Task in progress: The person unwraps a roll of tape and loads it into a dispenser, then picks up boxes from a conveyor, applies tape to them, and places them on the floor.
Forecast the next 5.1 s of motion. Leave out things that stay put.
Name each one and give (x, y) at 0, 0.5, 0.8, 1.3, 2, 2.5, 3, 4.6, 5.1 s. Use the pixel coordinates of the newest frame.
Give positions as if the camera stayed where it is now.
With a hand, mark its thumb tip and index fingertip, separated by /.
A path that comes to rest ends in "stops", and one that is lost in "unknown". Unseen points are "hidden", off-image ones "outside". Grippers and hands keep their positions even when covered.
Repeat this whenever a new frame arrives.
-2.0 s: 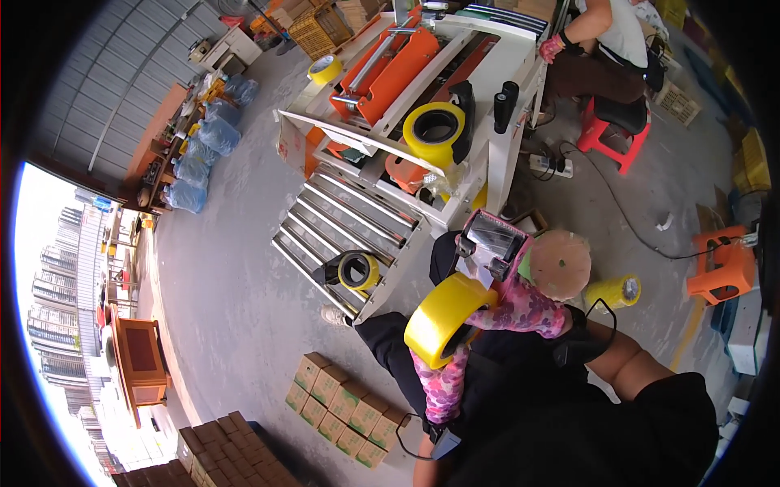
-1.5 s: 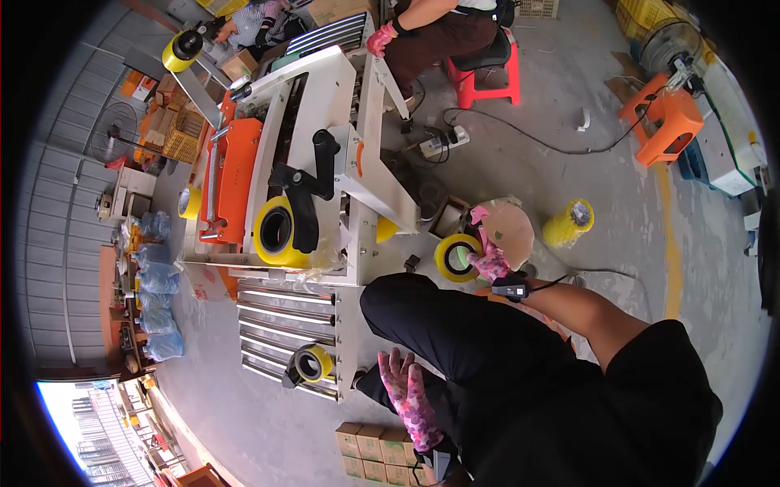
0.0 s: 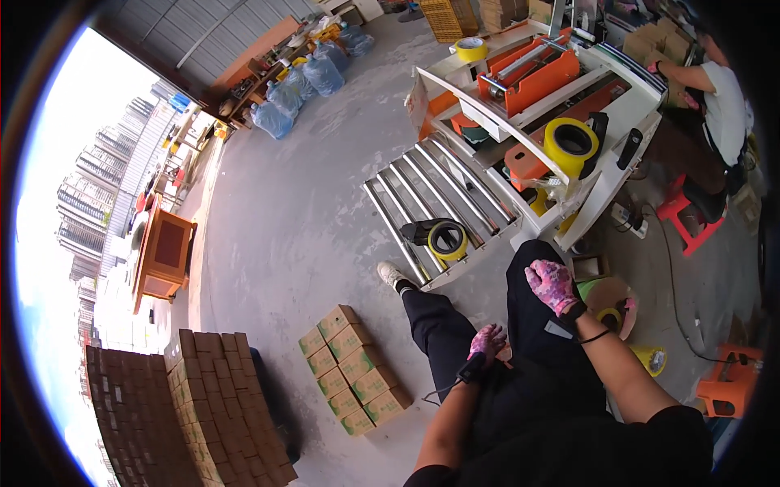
black tape dispenser with yellow roll: (440, 237) (440, 237) (440, 237) (440, 237) (440, 237) (440, 237) (440, 237) (532, 285) (529, 244)
cardboard box with green print: hidden hidden hidden hidden hidden hidden hidden (480, 148) (467, 195)
left hand: (490, 324)/(495, 323) (487, 325)/(493, 324) (486, 325)/(492, 323) (484, 329)/(489, 326) (557, 201)/(537, 179) (553, 207)/(548, 209) (452, 314)/(460, 320) (477, 164)/(455, 139) (469, 228)/(452, 187)
right hand: (532, 268)/(539, 271) (530, 269)/(535, 270) (531, 267)/(535, 268) (533, 264)/(535, 256) (543, 258)/(546, 249) (550, 259)/(551, 251) (498, 252)/(501, 233) (539, 296)/(526, 294) (546, 251)/(523, 241)

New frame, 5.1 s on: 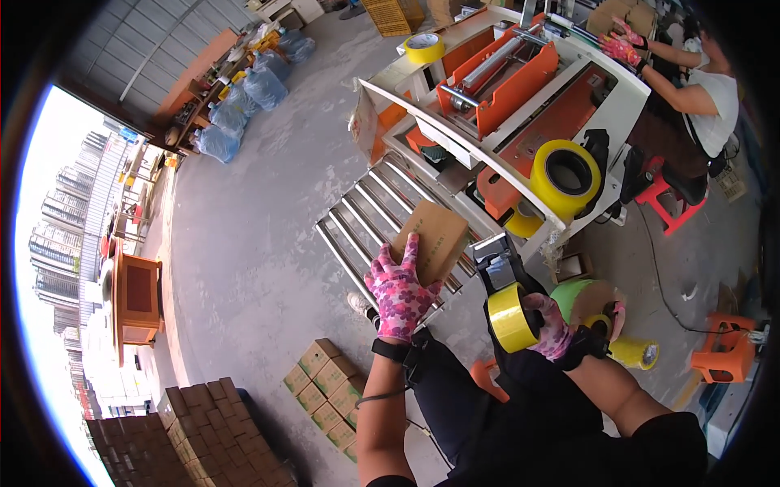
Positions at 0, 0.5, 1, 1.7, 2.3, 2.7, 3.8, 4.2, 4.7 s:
black tape dispenser with yellow roll: (508, 301) (463, 335) (483, 322) (462, 303) (490, 326) (432, 399) (404, 375) (457, 369) (531, 326)
cardboard box with green print: (429, 241) (413, 268) (413, 268) (422, 265) (382, 304) (344, 424) (409, 415) (399, 419) (399, 419)
cardboard box with green print: hidden hidden hidden hidden hidden (442, 168) (442, 168) (442, 168) (433, 247)
left hand: (436, 280)/(410, 235) (387, 282)/(433, 297) (389, 238)/(390, 239) (400, 267)/(407, 262) (433, 295)/(387, 259) (361, 424)/(360, 420) (416, 401)/(426, 404) (421, 232)/(375, 189) (444, 287)/(416, 245)
right hand: (528, 305)/(500, 293) (479, 341)/(486, 292) (499, 347)/(491, 313) (472, 306)/(457, 279) (506, 303)/(482, 277) (456, 376)/(431, 347) (420, 384)/(406, 352) (482, 384)/(476, 334) (555, 317)/(540, 306)

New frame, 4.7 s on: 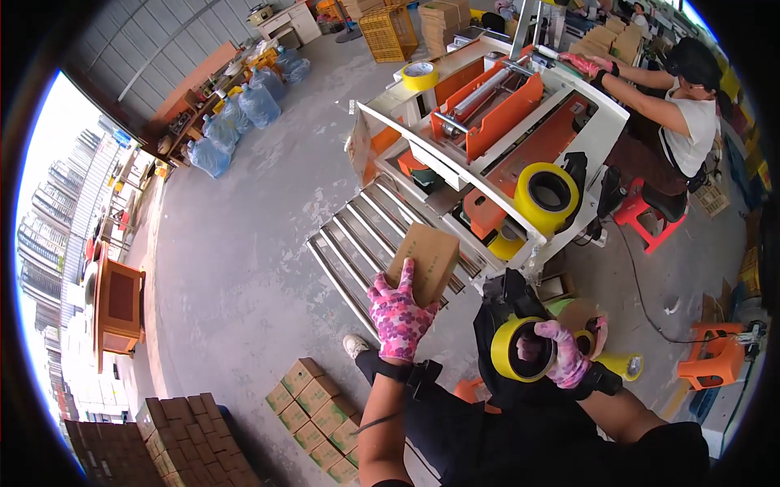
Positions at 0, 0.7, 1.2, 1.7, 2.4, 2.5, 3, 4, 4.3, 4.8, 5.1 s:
black tape dispenser with yellow roll: (518, 332) (471, 333) (476, 333) (474, 325) (433, 391) (427, 393) (419, 368) (465, 356) (512, 341) (464, 333) (468, 330)
cardboard box with green print: (423, 263) (419, 279) (426, 289) (425, 288) (366, 402) (370, 405) (368, 409) (354, 418) stops
cardboard box with green print: hidden hidden hidden hidden (430, 190) (430, 190) (430, 190) (430, 190) (423, 221) (422, 278) (422, 278)
left hand: (433, 302)/(406, 261) (430, 309)/(430, 315) (400, 279)/(403, 279) (383, 289)/(374, 287) (362, 414)/(370, 402) (365, 415)/(376, 402) (386, 391)/(373, 390) (427, 214)/(397, 171) (426, 259)/(407, 215) (378, 299)/(426, 301) (413, 292)/(416, 295)
right hand: (540, 326)/(525, 316) (489, 360)/(480, 331) (487, 355)/(476, 324) (466, 332)/(459, 313) (444, 396)/(420, 374) (439, 397)/(414, 375) (422, 373)/(415, 344) (477, 369)/(473, 324) (533, 343)/(524, 304) (479, 350)/(472, 307) (489, 360)/(482, 332)

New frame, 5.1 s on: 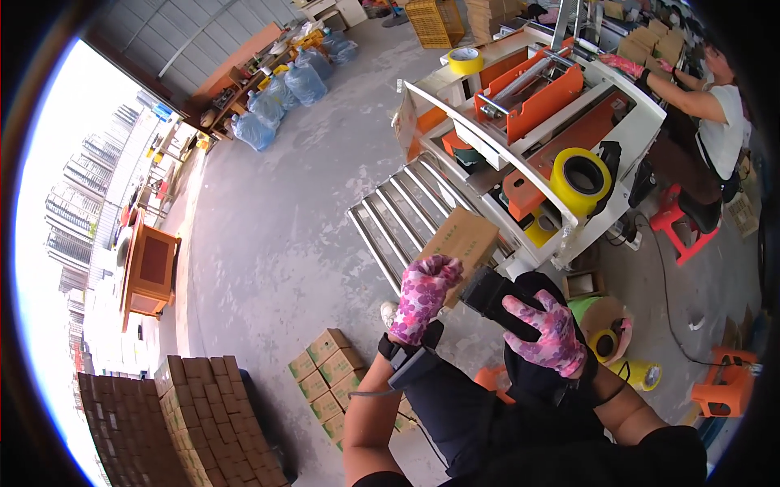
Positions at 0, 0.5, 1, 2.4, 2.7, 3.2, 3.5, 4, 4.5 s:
black tape dispenser with yellow roll: (497, 302) (501, 305) (518, 300) (446, 313) (452, 317) (484, 307) (481, 308) (422, 315) (508, 347)
cardboard box with green print: (459, 247) (459, 259) (462, 258) (377, 358) (382, 359) (374, 368) (374, 370) (349, 378) (349, 378)
left hand: (448, 260)/(451, 264) (434, 248)/(434, 248) (444, 254)/(422, 240) (404, 347)/(382, 342) (412, 349)/(389, 351) (401, 357)/(382, 351) (405, 359)/(387, 350) (382, 338)/(363, 337) (465, 202)/(437, 149)
right hand: (515, 336)/(511, 305) (508, 328)/(501, 296) (514, 304)/(506, 282) (437, 312)/(449, 277) (443, 315)/(458, 283) (472, 304)/(493, 273) (472, 308)/(488, 277) (424, 311)/(426, 287) (525, 351)/(511, 313)

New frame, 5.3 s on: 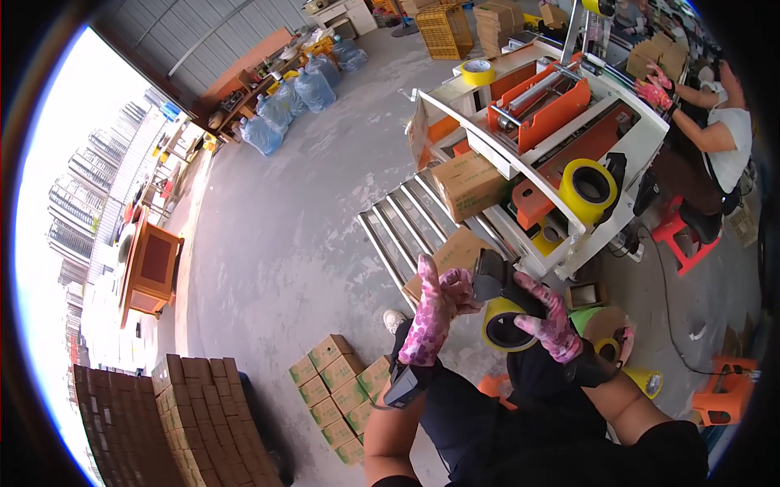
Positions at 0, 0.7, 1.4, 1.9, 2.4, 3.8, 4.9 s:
black tape dispenser with yellow roll: (506, 307) (523, 341) (495, 314) (500, 324) (435, 321) (460, 333) (499, 314)
cardboard box with green print: (451, 258) (451, 258) (441, 280) (342, 322) (352, 345) hidden hidden
cardboard box with green print: (469, 184) (469, 184) (469, 184) (469, 184) (469, 184) (476, 181) (458, 271)
left hand: (425, 261)/(464, 275) (408, 241)/(411, 244) (426, 287)/(424, 284) (409, 321)/(370, 305) (377, 349)/(379, 354) (474, 199)/(460, 154) (453, 281)/(474, 288)
right hand: (520, 318)/(513, 287) (527, 368)/(526, 337) (483, 318)/(482, 299) (506, 320)/(493, 292) (435, 317)/(437, 290) (476, 337)/(471, 303) (511, 346)/(508, 317)

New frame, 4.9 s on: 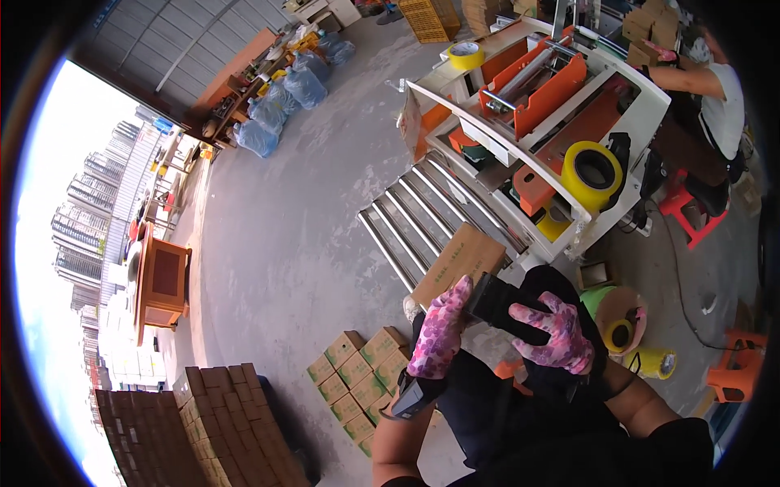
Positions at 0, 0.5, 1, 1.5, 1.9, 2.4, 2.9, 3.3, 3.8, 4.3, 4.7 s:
black tape dispenser with yellow roll: (506, 310) (509, 320) (521, 323) (512, 312) (526, 323) (518, 296) (520, 313) (434, 319) (459, 303) (458, 300) (427, 327)
cardboard box with green print: (461, 264) (461, 264) (461, 264) (472, 265) (469, 267) (474, 265) (393, 303) (376, 320) (360, 325) (371, 328) (355, 324)
left hand: (457, 279)/(480, 282) (441, 273)/(446, 275) (429, 250)/(433, 257) (459, 248)/(447, 238) (463, 253)/(448, 243) (463, 241)/(448, 228) (414, 310)/(376, 294) (370, 327)/(380, 336) (378, 306)/(358, 305) (399, 322)/(393, 311) (393, 300)/(381, 295)
right hand: (520, 341)/(515, 314) (523, 353)/(517, 323) (529, 349)/(523, 318) (519, 335)/(513, 309) (533, 345)/(526, 321) (501, 297)/(498, 281) (522, 311)/(507, 283) (436, 315)/(432, 289) (457, 309)/(458, 284) (456, 309)/(454, 289) (442, 330)/(430, 311)

